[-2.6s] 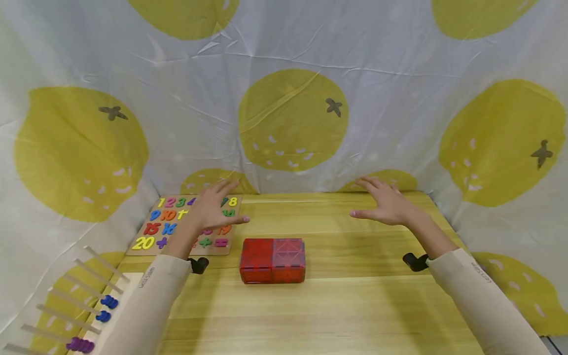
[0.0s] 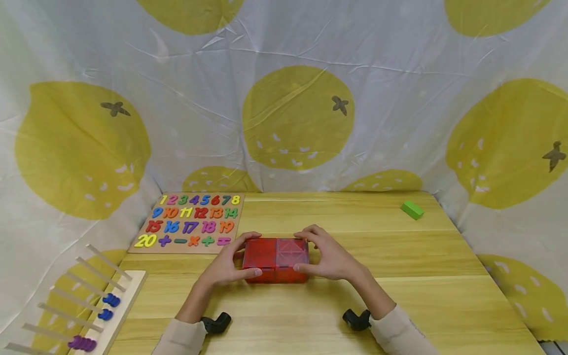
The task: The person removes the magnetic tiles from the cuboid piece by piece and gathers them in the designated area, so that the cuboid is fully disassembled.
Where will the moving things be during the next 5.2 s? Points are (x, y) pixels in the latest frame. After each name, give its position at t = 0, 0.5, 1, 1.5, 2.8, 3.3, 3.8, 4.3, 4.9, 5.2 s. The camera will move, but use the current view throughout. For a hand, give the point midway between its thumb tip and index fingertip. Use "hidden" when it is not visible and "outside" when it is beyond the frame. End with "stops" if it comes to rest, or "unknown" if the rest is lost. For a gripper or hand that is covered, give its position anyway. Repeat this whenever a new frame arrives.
pink translucent square magnetic tile: (292, 251) (292, 251) (292, 251) (292, 253) (297, 241) (318, 224) (335, 211) stops
right hand: (288, 253) (285, 253) (285, 254) (285, 256) (297, 237) (317, 220) (337, 207) stops

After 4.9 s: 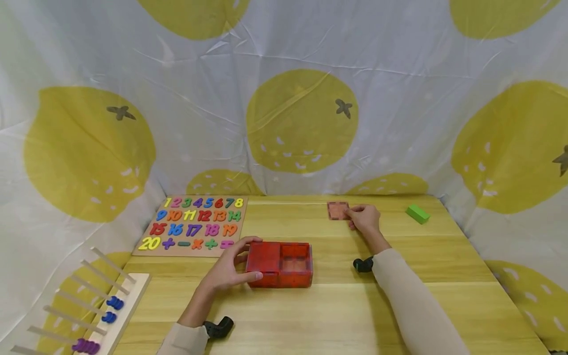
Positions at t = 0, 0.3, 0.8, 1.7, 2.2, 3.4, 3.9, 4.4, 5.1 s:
pink translucent square magnetic tile: (311, 263) (311, 263) (311, 263) (311, 263) (311, 263) (311, 261) (311, 261) (312, 260) (321, 254)
right hand: (342, 211) (343, 211) (344, 211) (333, 230) (319, 245) (304, 259) (304, 259) (305, 262) (313, 252)

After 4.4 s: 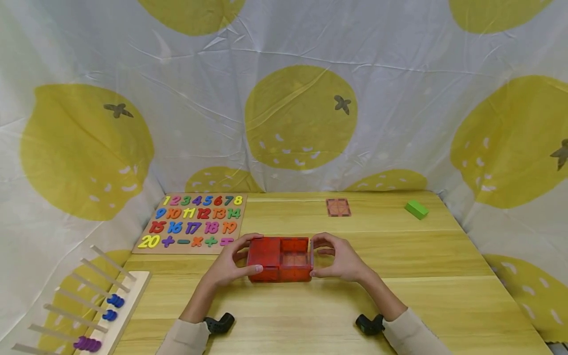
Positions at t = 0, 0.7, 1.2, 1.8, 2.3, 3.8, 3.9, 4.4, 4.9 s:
pink translucent square magnetic tile: (311, 256) (320, 251) (355, 230) (370, 215) (365, 212) stops
right hand: (305, 259) (313, 248) (344, 228) (359, 216) (354, 213) (355, 210) (355, 210) (347, 217) (325, 241)

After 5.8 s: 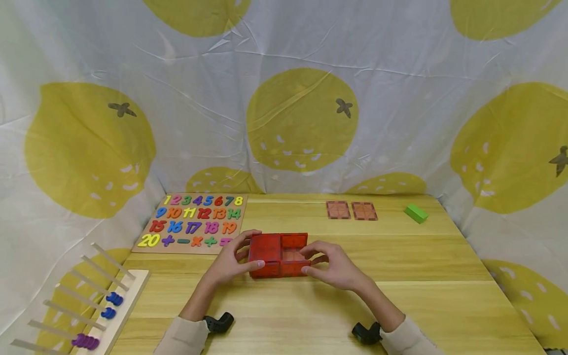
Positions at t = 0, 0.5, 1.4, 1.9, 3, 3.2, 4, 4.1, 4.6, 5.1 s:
red square magnetic tile: (296, 268) (295, 269) (297, 269) (300, 268) (367, 228) (380, 225) (398, 219) (397, 216) (393, 213) (393, 209)
right hand: (295, 263) (292, 266) (293, 268) (296, 268) (372, 228) (385, 226) (400, 219) (399, 216) (398, 211) (398, 208)

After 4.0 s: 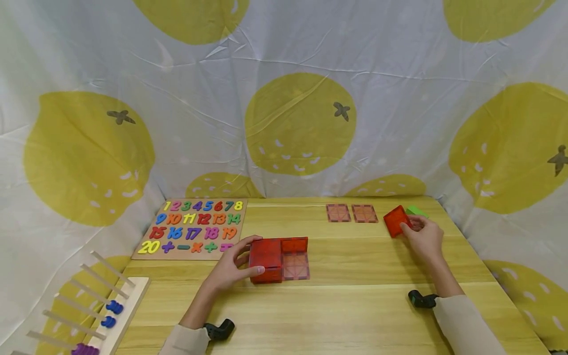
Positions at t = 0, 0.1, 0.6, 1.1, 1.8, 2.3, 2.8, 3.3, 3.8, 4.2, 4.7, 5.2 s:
red square magnetic tile: (398, 221) (397, 218) (393, 215) (393, 211) (395, 210) (392, 211) (387, 215) stops
right hand: (400, 221) (399, 218) (398, 213) (398, 210) (394, 213) (395, 213) (391, 220) (389, 220) (380, 221) (363, 223) (334, 234) (308, 243)

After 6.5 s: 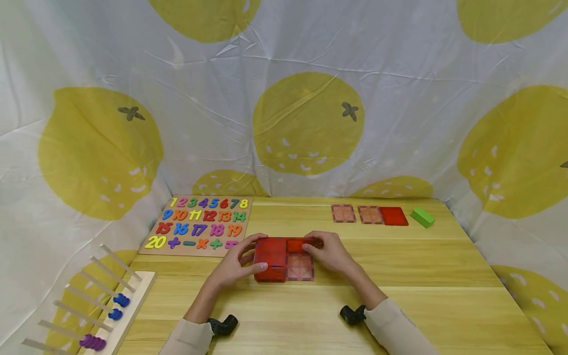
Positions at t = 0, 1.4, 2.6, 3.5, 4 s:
red square magnetic tile: (300, 245) (329, 231) (343, 235) stops
right hand: (296, 245) (328, 227) (344, 229) stops

